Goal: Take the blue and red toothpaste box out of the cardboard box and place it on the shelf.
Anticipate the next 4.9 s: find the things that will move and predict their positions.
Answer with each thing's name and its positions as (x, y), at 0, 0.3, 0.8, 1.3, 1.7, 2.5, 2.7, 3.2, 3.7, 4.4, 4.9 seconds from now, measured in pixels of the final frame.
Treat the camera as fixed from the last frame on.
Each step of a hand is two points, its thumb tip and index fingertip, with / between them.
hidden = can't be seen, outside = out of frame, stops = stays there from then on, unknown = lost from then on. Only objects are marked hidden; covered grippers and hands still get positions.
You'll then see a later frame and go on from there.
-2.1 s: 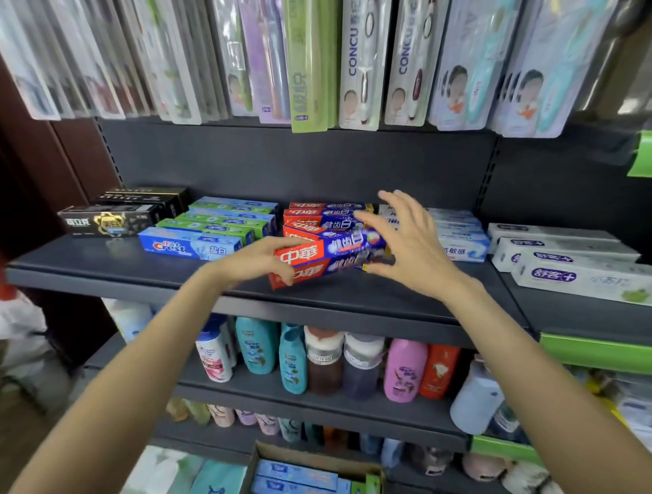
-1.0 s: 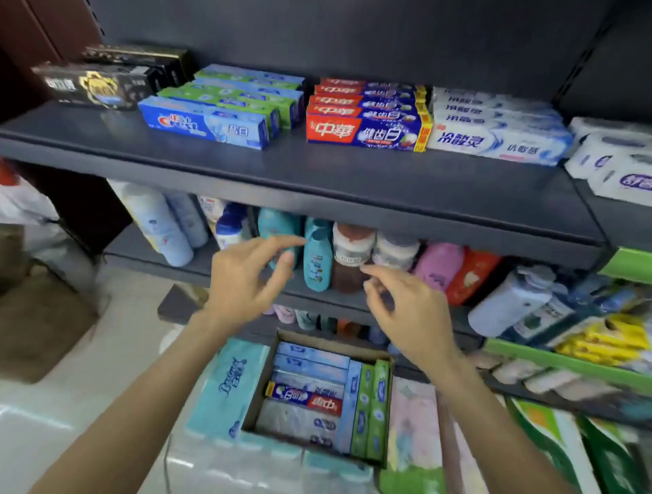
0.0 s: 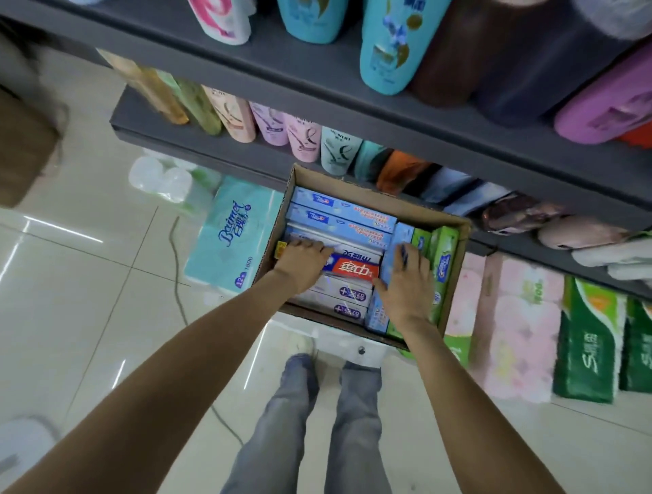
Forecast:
red and blue toothpaste box: (331, 264) (318, 234) (258, 253) (236, 258) (202, 249) hidden hidden hidden hidden hidden hidden
blue Crest toothpaste box: (338, 226) (338, 226) (338, 226) (327, 228) (358, 234) hidden hidden hidden hidden hidden hidden
left hand: (322, 265)/(331, 238) (321, 244)/(302, 219) (268, 251)/(249, 238) (246, 268)/(227, 248) (221, 248)/(200, 202) unknown
right hand: (374, 274)/(401, 244) (362, 253)/(366, 222) (353, 248)/(344, 224) (338, 243)/(347, 221) (355, 241)/(373, 207) unknown

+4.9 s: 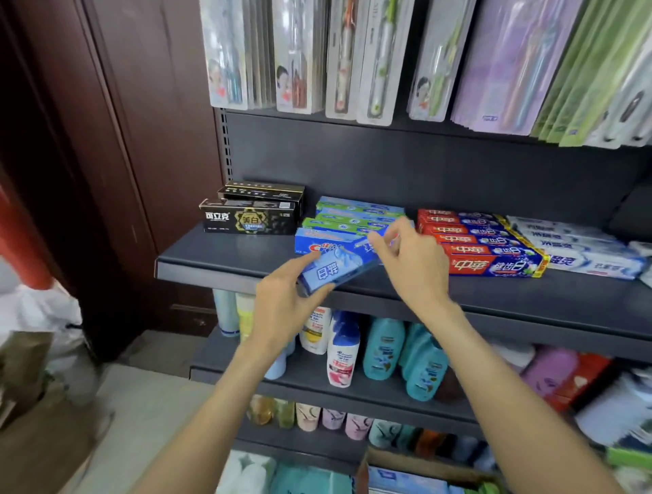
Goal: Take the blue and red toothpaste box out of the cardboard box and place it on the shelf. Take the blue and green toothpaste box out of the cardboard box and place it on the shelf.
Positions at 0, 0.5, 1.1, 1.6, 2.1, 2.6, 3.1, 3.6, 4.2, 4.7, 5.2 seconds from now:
blue Crest toothpaste box: (346, 261) (358, 220) (354, 256) stops
blue Crest toothpaste box: (407, 482) (407, 482) (407, 482) (407, 482) (407, 479) outside (399, 484) (410, 452) (428, 333) (383, 239) (347, 263)
blue Crest toothpaste box: outside outside outside outside outside outside outside (509, 482) (588, 415) (547, 305) (465, 291)
left hand: (331, 285)/(318, 254) (342, 277)/(328, 258) (312, 294)/(307, 284) outside/(394, 488) outside/(398, 465) outside/(392, 491) (395, 486)/(386, 483) (417, 457)/(415, 462) (437, 350)/(427, 332) (396, 255)/(344, 213) (350, 264)/(295, 241)
right hand: (371, 231)/(388, 238) (363, 231)/(366, 191) (385, 282)/(377, 272) outside/(447, 493) outside outside outside (487, 471)/(493, 456) (549, 390)/(558, 365) (517, 288)/(516, 267) (428, 297)/(427, 257)

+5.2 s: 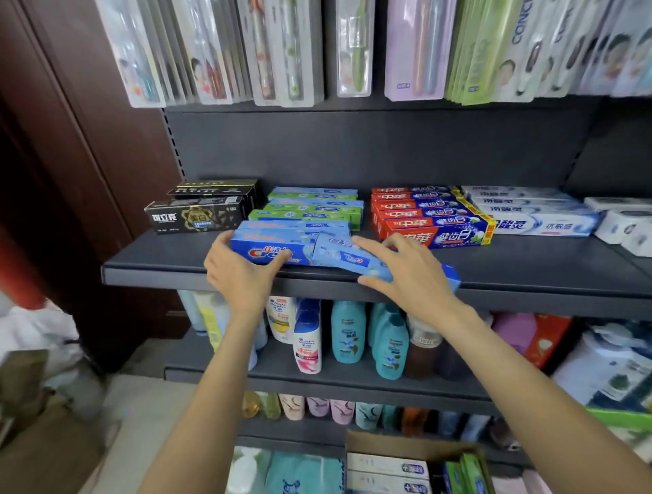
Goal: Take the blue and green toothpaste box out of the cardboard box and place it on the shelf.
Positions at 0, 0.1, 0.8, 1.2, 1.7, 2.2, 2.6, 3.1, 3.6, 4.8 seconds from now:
blue Crest toothpaste box: (285, 250) (288, 252) (300, 252) stops
blue Crest toothpaste box: (385, 264) (383, 263) (362, 278) (346, 305) (322, 175) (308, 183) (320, 179) stops
green and blue Crest toothpaste box: (455, 479) (455, 479) (455, 479) (455, 479) (455, 479) (455, 479) (455, 479) (455, 479) (455, 479) outside
left hand: (287, 250)/(231, 233) (289, 250)/(236, 236) (367, 285)/(357, 273) (357, 306)/(348, 272) (299, 199)/(294, 183) (297, 237)/(287, 220) (304, 229)/(296, 216) (374, 436)/(380, 425) outside/(382, 475) outside/(441, 468)
right hand: (361, 274)/(357, 235) (363, 285)/(355, 244) (364, 319)/(379, 257) (371, 298)/(366, 231) (363, 189)/(362, 159) (344, 186)/(329, 173) (335, 217)/(331, 206) (423, 469)/(417, 457) outside outside/(460, 476)

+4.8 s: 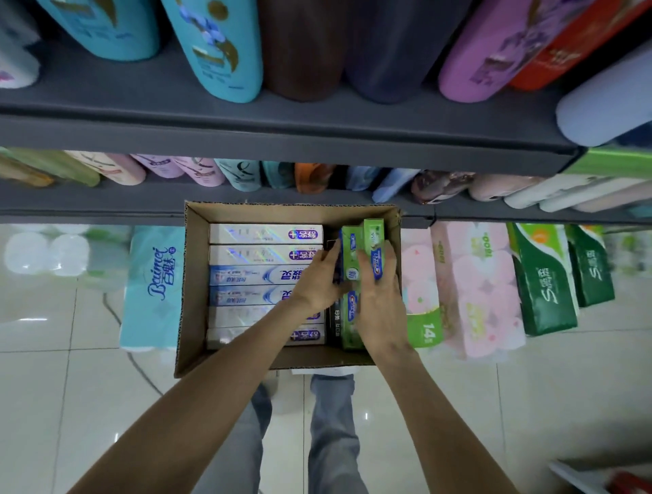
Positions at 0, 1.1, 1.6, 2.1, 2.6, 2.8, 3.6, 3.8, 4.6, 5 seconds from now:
green and blue Crest toothpaste box: (351, 280) (326, 277) (156, 286) outside hidden hidden hidden hidden hidden hidden
green and blue Crest toothpaste box: (375, 270) (387, 289) hidden hidden hidden hidden hidden hidden hidden hidden
left hand: (354, 283)/(340, 234) (339, 298)/(319, 270) (123, 356)/(109, 266) unknown
right hand: (368, 300)/(360, 247) (373, 298)/(391, 267) (337, 328)/(347, 291) unknown

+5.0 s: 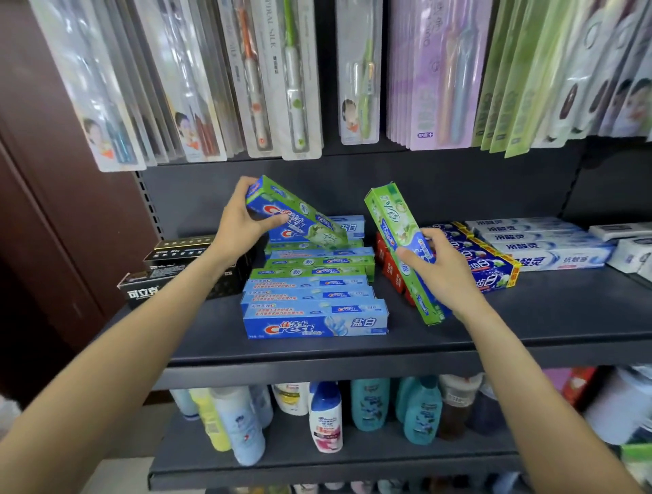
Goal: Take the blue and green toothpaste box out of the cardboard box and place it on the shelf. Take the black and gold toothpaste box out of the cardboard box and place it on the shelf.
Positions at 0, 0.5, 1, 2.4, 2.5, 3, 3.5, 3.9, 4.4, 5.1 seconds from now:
green and blue Crest toothpaste box: (296, 214) (322, 236) (315, 230) stops
green and blue Crest toothpaste box: (406, 254) (388, 252) (340, 227) hidden hidden hidden hidden (327, 238) stops
green and blue Crest toothpaste box: outside outside outside outside outside outside outside (516, 459) (354, 257) (332, 265)
left hand: (290, 217)/(268, 195) (300, 230)/(280, 200) (327, 251)/(323, 225) outside outside outside outside (456, 448)/(425, 402) (306, 264)/(302, 237) (379, 333)/(380, 319)
right hand: (396, 247)/(408, 234) (374, 241)/(388, 224) (358, 214)/(384, 196) outside outside outside outside (545, 486)/(540, 440) (396, 263)/(393, 239) (435, 341)/(423, 334)

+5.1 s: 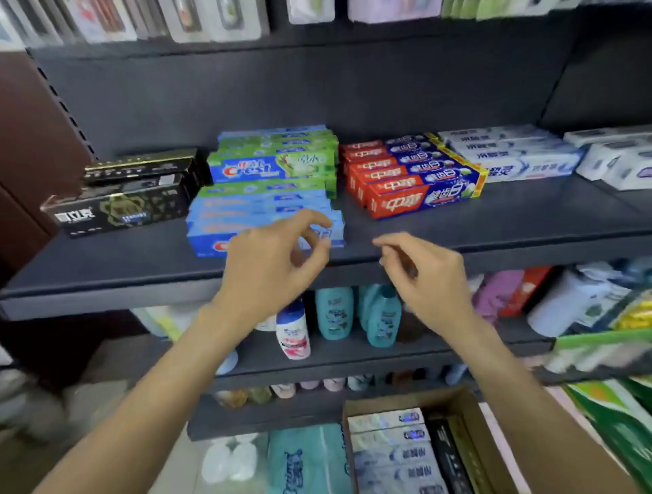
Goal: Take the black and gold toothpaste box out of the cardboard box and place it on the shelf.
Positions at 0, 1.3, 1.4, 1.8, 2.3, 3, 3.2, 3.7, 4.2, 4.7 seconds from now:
black toothpaste box: (448, 456) (448, 456) (437, 444) (431, 433) (426, 484) (397, 457) (380, 446) (434, 420) (601, 323) (534, 300)
gold toothpaste box: (471, 453) (471, 453) (459, 432) (453, 418) (433, 450) (461, 439) (488, 447) (562, 430) outside outside
left hand: (326, 238)/(329, 225) (419, 444)/(410, 414) (434, 444)/(421, 418) (435, 423)/(415, 405) (403, 489)/(412, 455) (397, 468)/(384, 445) (376, 451)/(373, 445) (432, 436)/(417, 412) outside/(584, 303) (564, 324)/(517, 277)
right hand: (388, 247)/(377, 242) (434, 467)/(449, 427) (437, 466)/(450, 427) (433, 456)/(445, 416) (429, 475)/(419, 433) (456, 429)/(451, 405) (479, 429)/(485, 401) (553, 406)/(552, 386) outside outside

